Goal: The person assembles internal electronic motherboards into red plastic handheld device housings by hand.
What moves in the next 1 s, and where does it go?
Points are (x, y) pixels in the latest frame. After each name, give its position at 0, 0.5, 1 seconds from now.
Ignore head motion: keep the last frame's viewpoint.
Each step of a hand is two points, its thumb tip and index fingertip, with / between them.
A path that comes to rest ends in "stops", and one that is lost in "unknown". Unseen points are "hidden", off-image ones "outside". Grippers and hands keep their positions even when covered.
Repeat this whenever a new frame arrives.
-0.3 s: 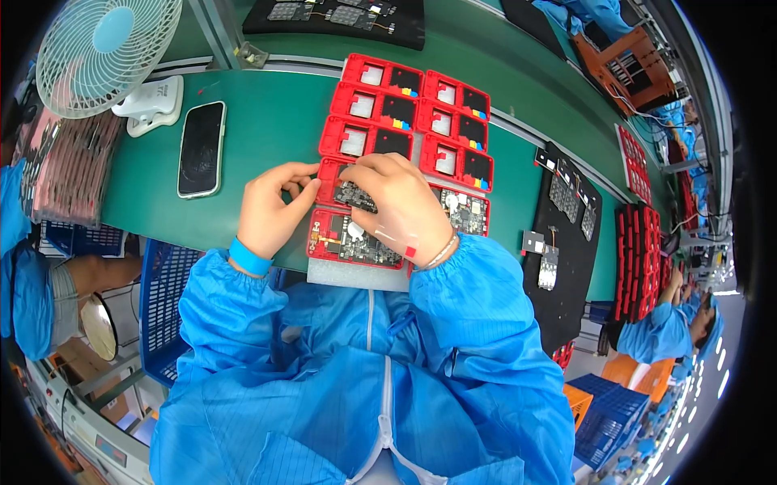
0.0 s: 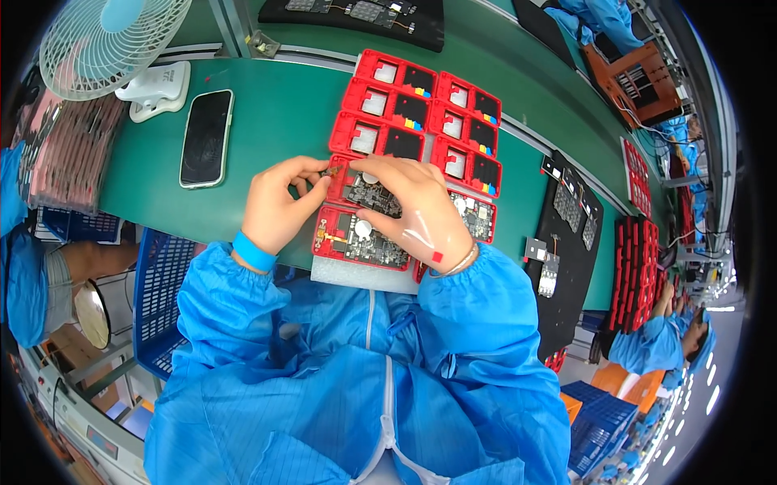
right hand: (367, 214)/(359, 168) (387, 215)/(384, 190) (370, 216)/(358, 196)

